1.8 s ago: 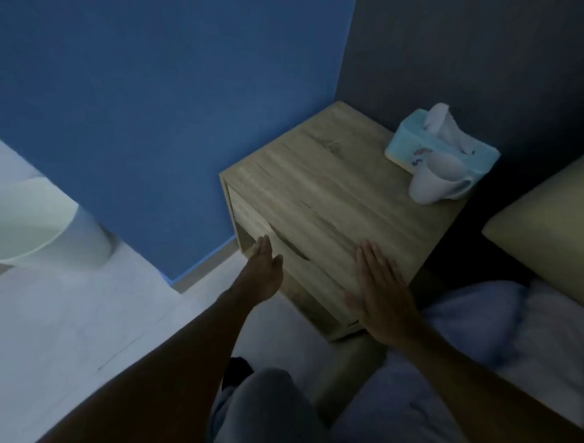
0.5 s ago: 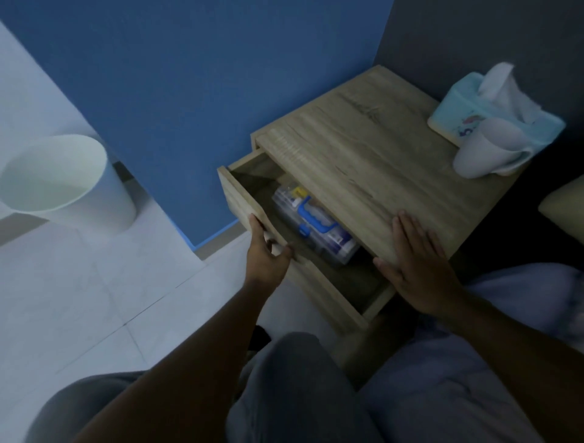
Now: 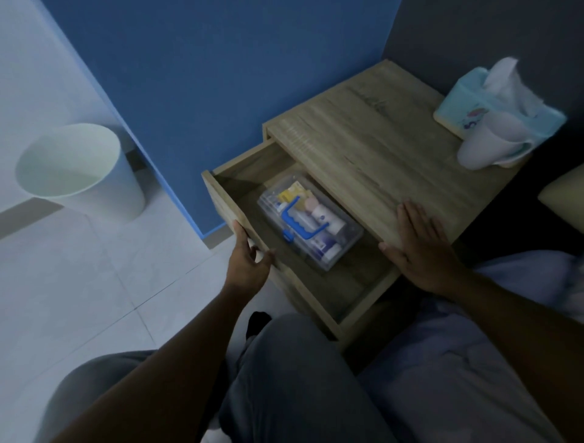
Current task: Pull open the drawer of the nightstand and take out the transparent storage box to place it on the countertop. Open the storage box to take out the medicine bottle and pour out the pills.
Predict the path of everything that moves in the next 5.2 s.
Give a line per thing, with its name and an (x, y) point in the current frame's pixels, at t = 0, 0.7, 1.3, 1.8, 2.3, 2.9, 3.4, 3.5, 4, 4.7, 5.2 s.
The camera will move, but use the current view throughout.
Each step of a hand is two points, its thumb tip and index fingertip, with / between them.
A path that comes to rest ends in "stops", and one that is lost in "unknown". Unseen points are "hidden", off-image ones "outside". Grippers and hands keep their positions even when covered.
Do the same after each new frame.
wooden nightstand drawer: (294, 239) (287, 248) (304, 253) stops
transparent storage box with blue handle: (309, 222) (309, 222) (296, 225) (294, 210) (340, 117) (354, 121) (355, 112) (356, 113) (356, 110) (354, 121) (349, 118)
small round pink lid: (310, 204) (310, 204) (297, 206) (297, 186) (338, 92) (347, 103) stops
left hand: (274, 249)/(240, 216) (272, 239)/(221, 207) (267, 206)/(263, 199) (248, 171)/(243, 169) (291, 85)/(273, 88) (308, 98)/(294, 98) (339, 132)/(322, 140) (338, 132)/(323, 140) (322, 167)/(312, 132) (313, 168)/(317, 113) (317, 166)/(319, 115)
right hand: (383, 243)/(402, 207) (337, 257)/(342, 231) (332, 238)/(347, 234) (340, 222)/(344, 220) (401, 117)/(401, 122) (400, 113)/(414, 114) (376, 167)/(402, 101) (377, 171)/(404, 99) (384, 158)/(399, 98) (411, 100)/(416, 97) (360, 92)/(357, 79)

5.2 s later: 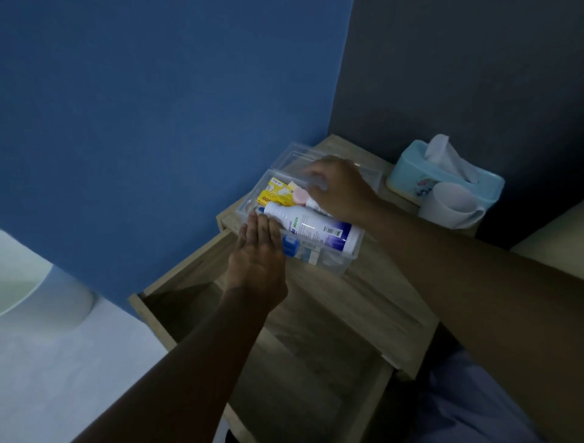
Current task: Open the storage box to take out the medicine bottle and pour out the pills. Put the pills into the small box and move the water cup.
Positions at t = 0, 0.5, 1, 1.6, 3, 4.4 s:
small clear pill jar: hidden hidden hidden (445, 226) (407, 225) (375, 291)
small round pink lid: (300, 196) (295, 189) (361, 191) (514, 224) (482, 170) (411, 312)
left hand: (278, 264)/(273, 212) (278, 267)/(273, 212) (314, 224)/(317, 198) (449, 220)/(468, 212) (398, 227)/(422, 230) (389, 314)/(376, 271)
right hand: (311, 184)/(306, 172) (294, 197)/(294, 178) (354, 203)/(349, 175) (485, 232)/(459, 190) (472, 184)/(449, 137) (410, 329)/(420, 296)

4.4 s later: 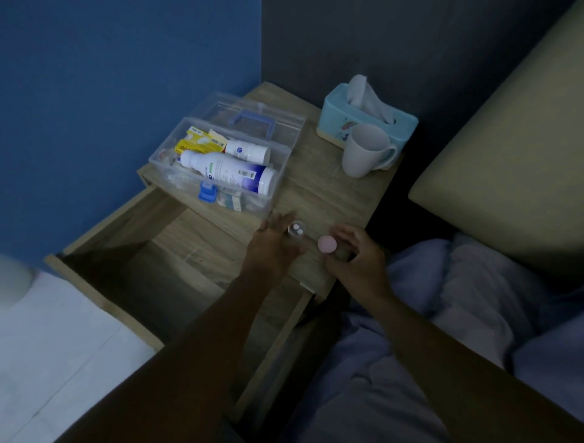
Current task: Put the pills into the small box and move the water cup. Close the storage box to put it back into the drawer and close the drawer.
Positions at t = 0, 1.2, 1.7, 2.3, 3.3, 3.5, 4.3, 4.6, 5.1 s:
transparent storage box with blue handle: (222, 167) (222, 167) (222, 167) (222, 167) (225, 165) (224, 164) (212, 158) stops
white mug: (367, 151) (359, 149) (331, 187) (333, 190) (287, 182) stops
left hand: (305, 248)/(295, 211) (281, 256)/(275, 231) (283, 257)/(276, 226) (255, 254)/(254, 220) (173, 198)/(172, 156) (173, 199)/(172, 155) (167, 183)/(175, 130) (172, 196)/(173, 140) (205, 223)/(194, 190)
right hand: (325, 258)/(335, 230) (353, 164)/(372, 127) (321, 212)/(334, 170) (320, 219)/(338, 159) (289, 122)/(291, 129) (305, 76)/(305, 102) (242, 179)/(243, 159) (246, 185)/(246, 161) (247, 186)/(247, 163)

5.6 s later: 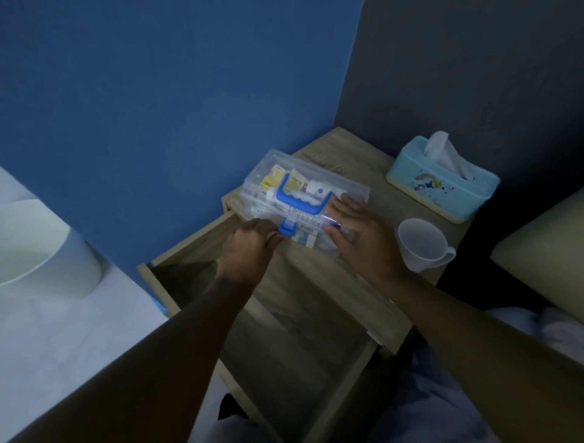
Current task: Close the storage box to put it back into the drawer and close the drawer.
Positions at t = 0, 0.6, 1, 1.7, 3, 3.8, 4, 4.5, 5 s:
wooden nightstand drawer: (266, 324) (266, 324) (266, 324) (266, 324) (266, 324) (266, 324) (266, 324) (266, 324) (251, 331)
transparent storage box with blue handle: (304, 198) (305, 198) (304, 198) (304, 198) (255, 243) (253, 306) (257, 307) (258, 313) (258, 314)
left hand: (283, 233)/(279, 227) (289, 219)/(282, 217) (290, 227)/(288, 222) (293, 234)/(296, 232) (197, 200)/(192, 219) (211, 274)/(210, 279) (221, 281)/(221, 277) (217, 292)/(213, 266) (215, 336)/(166, 293)
right hand: (331, 227)/(332, 206) (330, 227)/(331, 206) (330, 226)/(332, 206) (331, 227)/(333, 204) (301, 254)/(317, 248) (284, 332)/(306, 317) (287, 332)/(308, 318) (293, 339)/(297, 323) (354, 325)/(340, 288)

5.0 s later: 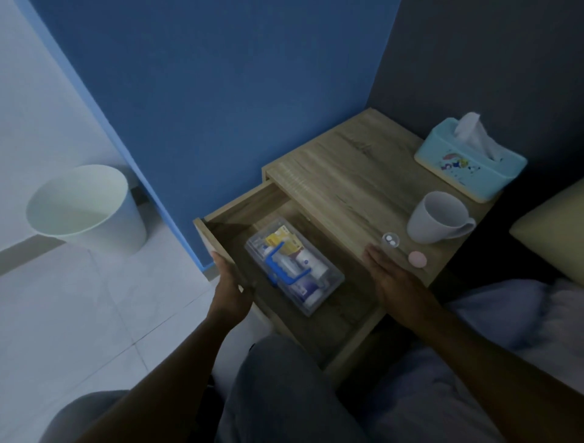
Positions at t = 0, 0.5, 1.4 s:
wooden nightstand drawer: (290, 274) (306, 260) (312, 248)
left hand: (257, 280)/(220, 242) (285, 264)/(260, 234) (324, 233)/(300, 211)

